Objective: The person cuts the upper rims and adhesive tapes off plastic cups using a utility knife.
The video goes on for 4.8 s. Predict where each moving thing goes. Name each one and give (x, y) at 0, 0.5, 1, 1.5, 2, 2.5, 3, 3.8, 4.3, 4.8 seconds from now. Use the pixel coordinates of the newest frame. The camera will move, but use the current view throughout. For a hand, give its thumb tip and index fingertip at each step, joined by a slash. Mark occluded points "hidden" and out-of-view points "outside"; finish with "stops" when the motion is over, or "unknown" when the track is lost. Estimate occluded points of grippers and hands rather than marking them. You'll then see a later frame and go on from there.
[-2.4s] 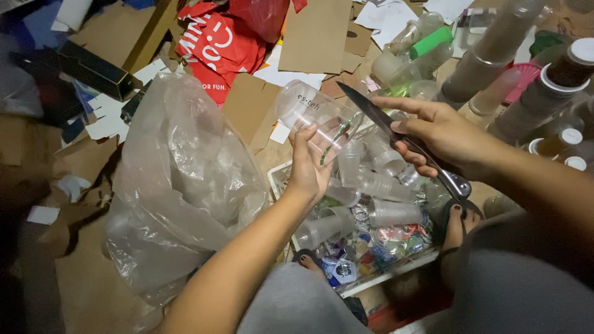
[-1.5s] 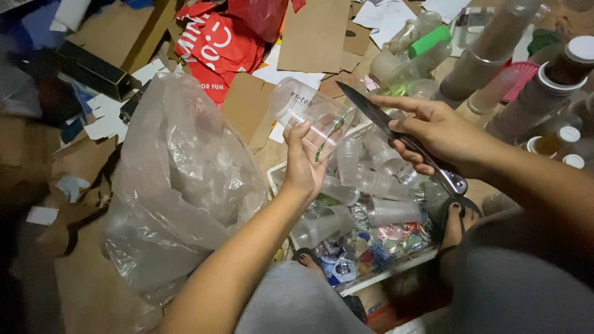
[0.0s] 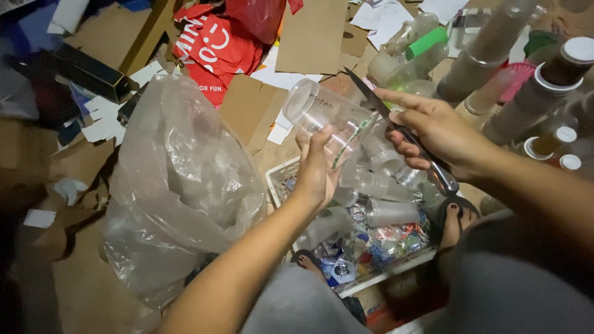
clear plastic cup with green-edged rim: (329, 118) (320, 114) (323, 115) (326, 114) (316, 114) (323, 115) (325, 114) (316, 113) (319, 114) (319, 119)
left hand: (326, 133)/(316, 131) (321, 128)/(310, 125) (325, 130)/(311, 121) (329, 131)/(308, 116) (316, 130)/(306, 118) (325, 130)/(306, 118) (327, 130)/(309, 119) (318, 124)/(303, 119) (321, 124)/(307, 117) (313, 121)/(315, 120)
right hand: (398, 115)/(374, 89) (395, 115)/(371, 90) (395, 118)/(371, 92) (395, 120)/(371, 91) (391, 123)/(368, 91) (393, 121)/(369, 89) (393, 120)/(371, 88) (392, 122)/(366, 92) stops

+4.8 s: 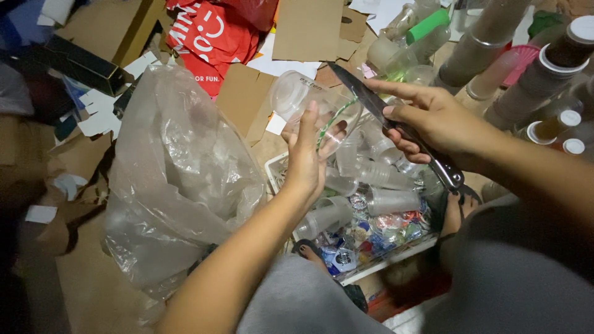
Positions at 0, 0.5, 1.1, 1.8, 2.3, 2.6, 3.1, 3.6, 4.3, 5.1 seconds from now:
clear plastic cup with green-edged rim: (316, 109) (321, 109) (314, 109) (315, 102) (302, 103) (317, 105) (322, 108) (317, 102) stops
left hand: (310, 111)/(312, 111) (316, 112)/(316, 114) (309, 110)/(315, 109) (312, 112)/(298, 107) (286, 106)/(295, 104) (300, 108)/(305, 106) (301, 109)/(316, 106) (301, 119)/(308, 110) (315, 118)/(297, 110) (311, 115)/(291, 108)
right hand: (389, 114)/(363, 81) (391, 111)/(365, 80) (388, 115)/(361, 83) (387, 114)/(362, 82) (386, 124)/(355, 95) (386, 122)/(356, 94) (383, 121)/(355, 91) (388, 115)/(360, 81) (391, 112)/(362, 83) (390, 113)/(366, 82)

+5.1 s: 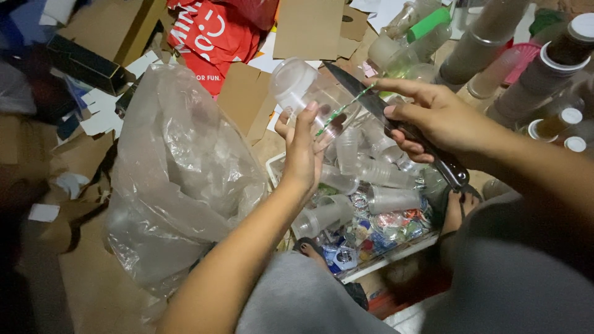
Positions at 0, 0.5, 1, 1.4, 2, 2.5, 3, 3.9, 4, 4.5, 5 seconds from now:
clear plastic cup with green-edged rim: (317, 98) (316, 99) (323, 106) (353, 117) (357, 118) (354, 115) (344, 106) (329, 107) (328, 106) (325, 105) (324, 101)
knife with dark handle: (394, 122) (395, 121) (395, 110) (404, 105) (411, 95) (421, 99) (417, 100) (421, 97) (411, 109) (403, 126) (402, 123)
left hand: (311, 114)/(292, 106) (319, 115)/(297, 106) (326, 114)/(297, 112) (346, 115)/(334, 123) (341, 113)/(350, 122) (340, 116)/(346, 114) (336, 116)/(326, 113) (312, 110)/(337, 108) (310, 111)/(332, 106) (312, 111)/(316, 106) (314, 109)/(319, 106)
right hand: (391, 111)/(367, 80) (390, 111)/(364, 79) (385, 120)/(381, 79) (389, 136)/(395, 66) (394, 121)/(398, 57) (404, 118)/(405, 49) (399, 123)/(397, 60) (403, 108)/(405, 51) (402, 101)/(389, 63) (394, 111)/(371, 79) (395, 108)/(372, 76)

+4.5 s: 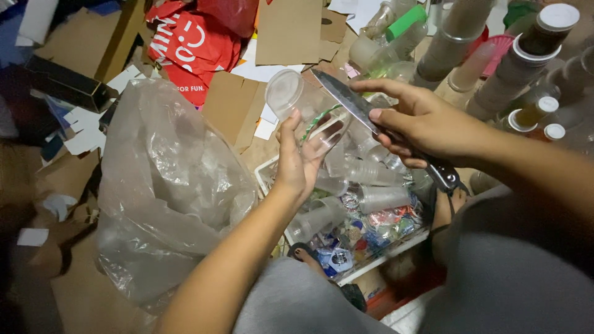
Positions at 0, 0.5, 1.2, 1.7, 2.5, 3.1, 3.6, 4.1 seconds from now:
clear plastic cup with green-edged rim: (306, 111) (305, 108) (300, 104) (294, 101) (314, 103) (296, 97) stops
knife with dark handle: (382, 128) (381, 125) (381, 110) (380, 120) (375, 122) (384, 120) (386, 123) (384, 126)
left hand: (293, 118)/(297, 112) (295, 117)/(301, 113) (293, 118)/(294, 108) (287, 117)/(285, 105) (318, 124)/(292, 112) (288, 118)/(282, 106) stops
right hand: (373, 114)/(348, 83) (373, 112)/(349, 81) (372, 98)/(350, 66) (371, 108)/(348, 75) (367, 108)/(344, 75) (375, 108)/(351, 74) (377, 113)/(351, 78) (373, 113)/(348, 81)

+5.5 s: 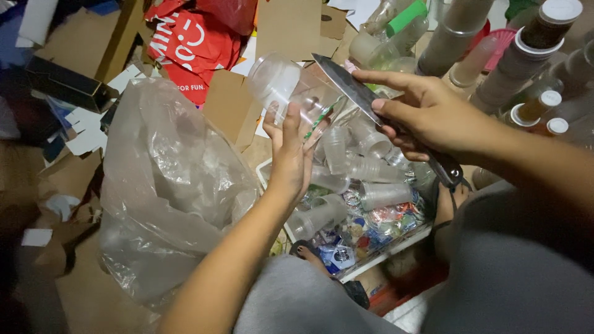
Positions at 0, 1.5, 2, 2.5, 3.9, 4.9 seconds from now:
clear plastic cup with green-edged rim: (298, 96) (300, 98) (319, 104) (305, 100) (299, 96) (299, 93)
left hand: (290, 116)/(279, 103) (295, 116)/(284, 106) (320, 119)/(297, 117) (303, 116)/(289, 105) (298, 115)/(280, 102) (304, 114)/(272, 100)

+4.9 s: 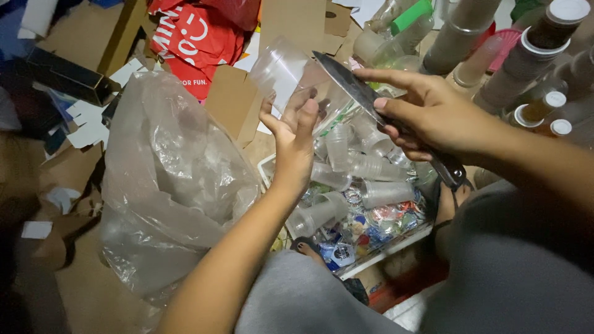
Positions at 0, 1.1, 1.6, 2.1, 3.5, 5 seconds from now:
clear plastic cup with green-edged rim: (304, 87) (330, 97) (334, 102) (329, 103) (317, 95) (314, 108)
knife with dark handle: (387, 117) (401, 108) (401, 110) (397, 111) (388, 109) (383, 109)
left hand: (309, 108)/(277, 94) (320, 111)/(309, 108) (317, 108)/(327, 100) (311, 108)/(326, 103) (305, 106)/(312, 99) (309, 110)/(324, 112)
right hand: (379, 103)/(355, 68) (377, 134)/(375, 107) (376, 138)/(369, 100) (375, 138)/(367, 103) (387, 98)/(362, 63) (380, 101)/(358, 66)

